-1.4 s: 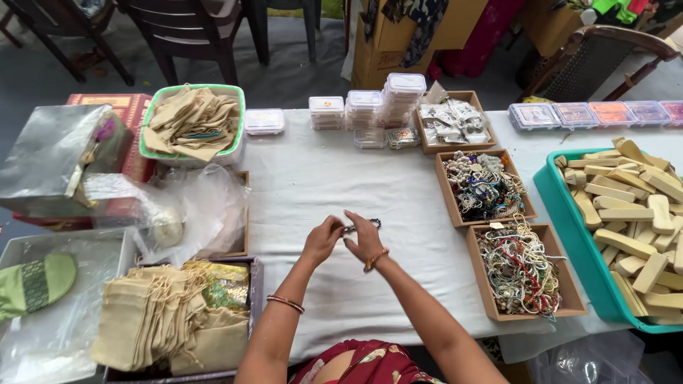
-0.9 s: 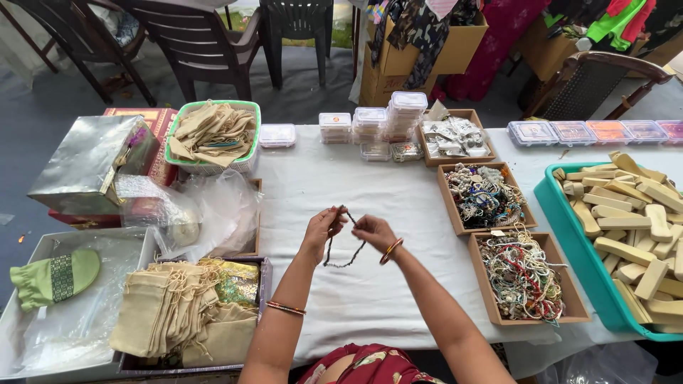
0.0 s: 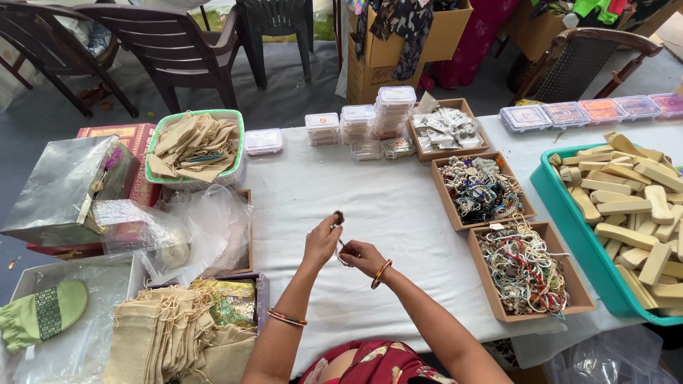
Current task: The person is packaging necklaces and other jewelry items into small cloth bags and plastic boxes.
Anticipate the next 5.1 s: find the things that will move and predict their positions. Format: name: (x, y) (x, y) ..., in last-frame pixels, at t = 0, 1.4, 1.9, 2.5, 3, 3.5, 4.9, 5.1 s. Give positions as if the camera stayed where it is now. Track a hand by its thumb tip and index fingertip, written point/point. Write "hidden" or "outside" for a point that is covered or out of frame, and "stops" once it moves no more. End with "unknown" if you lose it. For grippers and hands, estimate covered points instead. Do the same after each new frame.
dark beaded necklace: (340, 233) (340, 225) (350, 237) (345, 235) (355, 243) (348, 252) (364, 256) (361, 254)
left hand: (340, 225)/(337, 217) (340, 236)/(344, 222) (355, 246)/(354, 241) (351, 241)/(351, 235) (353, 241)/(354, 235) (339, 247)/(342, 241) (177, 205)/(169, 210) (187, 221)/(182, 227)
right hand: (342, 252)/(342, 252) (343, 245)/(342, 238) (354, 241)/(352, 228) (347, 237)/(343, 229) (354, 234)/(355, 231) (358, 234)/(338, 241) (373, 237)/(356, 245) (372, 235)/(355, 243)

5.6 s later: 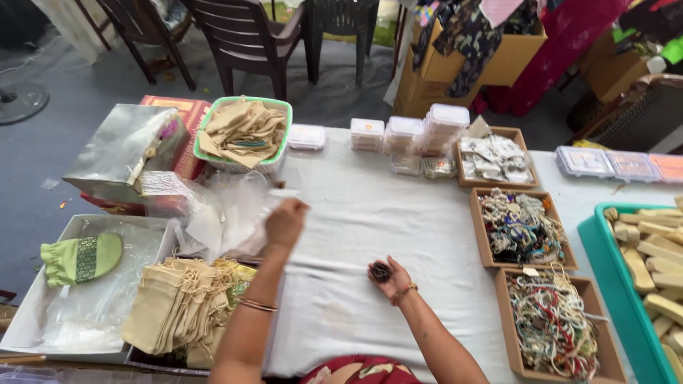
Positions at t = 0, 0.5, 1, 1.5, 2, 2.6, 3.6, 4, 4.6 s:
dark beaded necklace: (380, 271) (372, 281) (370, 281) (372, 284) stops
small clear plastic bag: (286, 195) (362, 262) (360, 267) (365, 266) (365, 268) (366, 269) (364, 271) stops
left hand: (306, 205)/(303, 207) (365, 267)/(358, 248) (359, 269)/(356, 270) (363, 273)/(362, 270) (364, 275)/(362, 271) (363, 277)/(362, 271) (364, 279)/(363, 271) (363, 277)/(359, 268) (350, 267)/(354, 265)
right hand: (391, 256)/(377, 261) (372, 260)/(366, 268) (371, 264)/(367, 269) (371, 270)/(367, 272) (371, 271)/(368, 273) (370, 271)/(367, 274) (371, 274)/(365, 273) (368, 272)/(366, 275) (373, 272)/(371, 273)

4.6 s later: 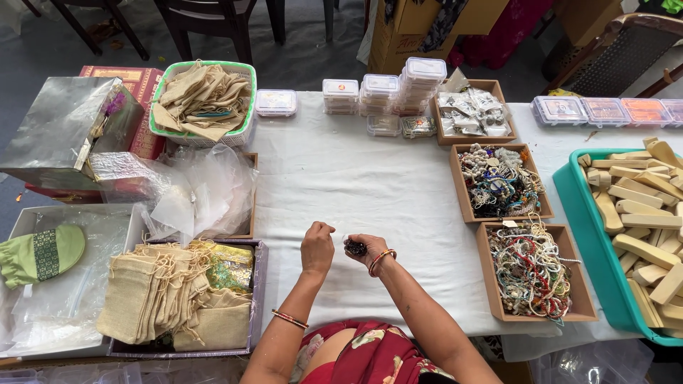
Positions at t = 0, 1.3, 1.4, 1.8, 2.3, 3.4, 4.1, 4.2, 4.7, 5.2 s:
dark beaded necklace: (355, 247) (341, 213) (341, 213) (342, 211) (339, 182) hidden (350, 242) (350, 243) (352, 241) (357, 244)
small clear plastic bag: (338, 234) (342, 222) (342, 222) (344, 221) (345, 190) (335, 224) (352, 251) (352, 251) (355, 248) (359, 251)
beige drawstring cloth pouch: hidden hidden hidden hidden hidden hidden (108, 324) (108, 324) (110, 324) (226, 203)
left hand: (328, 233)/(332, 230) (331, 244)/(344, 231) (322, 244)/(333, 228) (330, 232)/(335, 221) (334, 204)/(336, 200) (337, 223)/(331, 220) (142, 258)/(116, 265) (141, 257)/(112, 271) (124, 269)/(125, 278) (255, 215)/(253, 215)
right hand: (353, 235)/(351, 237) (409, 208)/(404, 208) (396, 217)/(400, 211) (365, 229)/(353, 219) (363, 201)/(362, 198) (338, 250)/(342, 219) (345, 245)/(356, 236) (346, 243)/(356, 235) (350, 237)/(357, 233) (356, 237)/(362, 233)

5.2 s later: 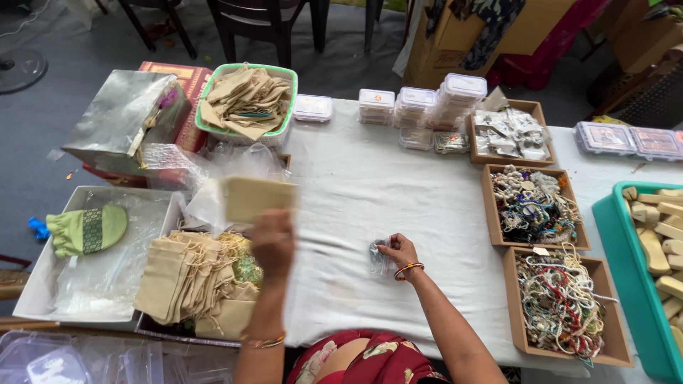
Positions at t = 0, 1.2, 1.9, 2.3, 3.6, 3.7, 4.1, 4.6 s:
small clear plastic bag: (380, 259) (367, 264) (371, 252) (372, 252) (364, 243) (361, 238) hidden hidden
beige drawstring cloth pouch: (259, 199) (357, 221) (353, 216) (352, 216) (351, 215) (350, 214) (347, 213) (347, 227)
left hand: (285, 213)/(283, 213) (359, 251)/(373, 240) (363, 236)/(369, 227) (366, 236)/(369, 227) (358, 243)/(347, 229) (357, 241)/(341, 230) (351, 243)/(337, 229) (348, 259)/(339, 235)
right hand: (379, 245)/(384, 242) (368, 247)/(365, 245) (372, 239)/(379, 236) (373, 238)/(382, 236) (369, 241)/(364, 232) (364, 240)/(360, 231) (355, 241)/(352, 231) (351, 262)/(345, 241)

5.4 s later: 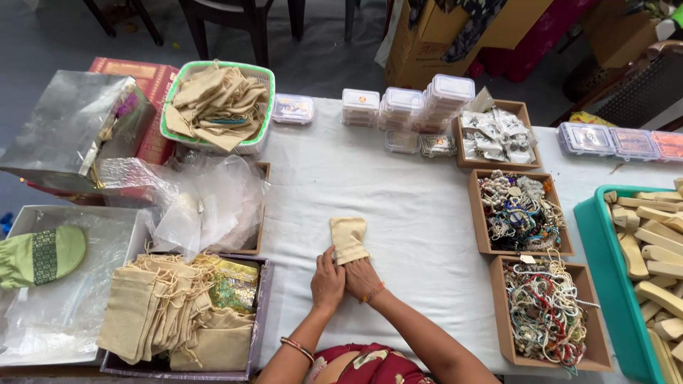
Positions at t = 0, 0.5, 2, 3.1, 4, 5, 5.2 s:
beige drawstring cloth pouch: (349, 239) (348, 237) (351, 223) (359, 230) (355, 238) (356, 232) (356, 230)
left hand: (339, 265)/(334, 247) (338, 260)/(338, 253) (347, 255)/(350, 236) (353, 224)/(350, 221) (338, 254)/(342, 256) (342, 257)/(342, 253) (347, 260)/(345, 248)
right hand: (339, 271)/(339, 247) (351, 274)/(351, 260) (360, 260)/(357, 236) (368, 233)/(363, 227) (373, 260)/(370, 260) (357, 261)/(355, 250) (356, 248)/(356, 240)

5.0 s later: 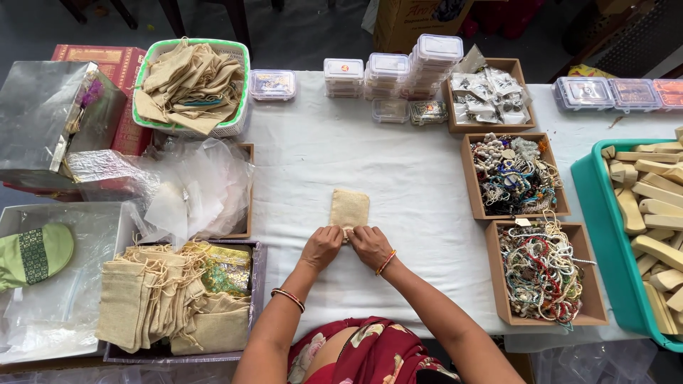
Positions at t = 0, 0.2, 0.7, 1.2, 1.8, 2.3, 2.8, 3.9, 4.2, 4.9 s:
beige drawstring cloth pouch: (349, 211) (349, 209) (349, 213) (355, 224) (351, 223) (353, 225) (353, 236) (349, 221) (337, 239) (331, 241)
left hand: (337, 237)/(337, 233) (341, 240)/(338, 228) (337, 240)/(340, 234) (349, 211)/(355, 204) (347, 211)/(344, 197) (346, 212)/(346, 197) (348, 223)/(342, 222) (345, 221)/(347, 225) (336, 236)/(333, 219) (334, 234)/(338, 222)
right hand: (352, 240)/(348, 230) (350, 227)/(350, 219) (355, 237)/(349, 233) (360, 216)/(360, 215) (357, 215)/(357, 212) (355, 212)/(360, 206) (363, 224)/(364, 224) (358, 231)/(356, 225) (337, 259)/(339, 234) (326, 243)/(333, 216)

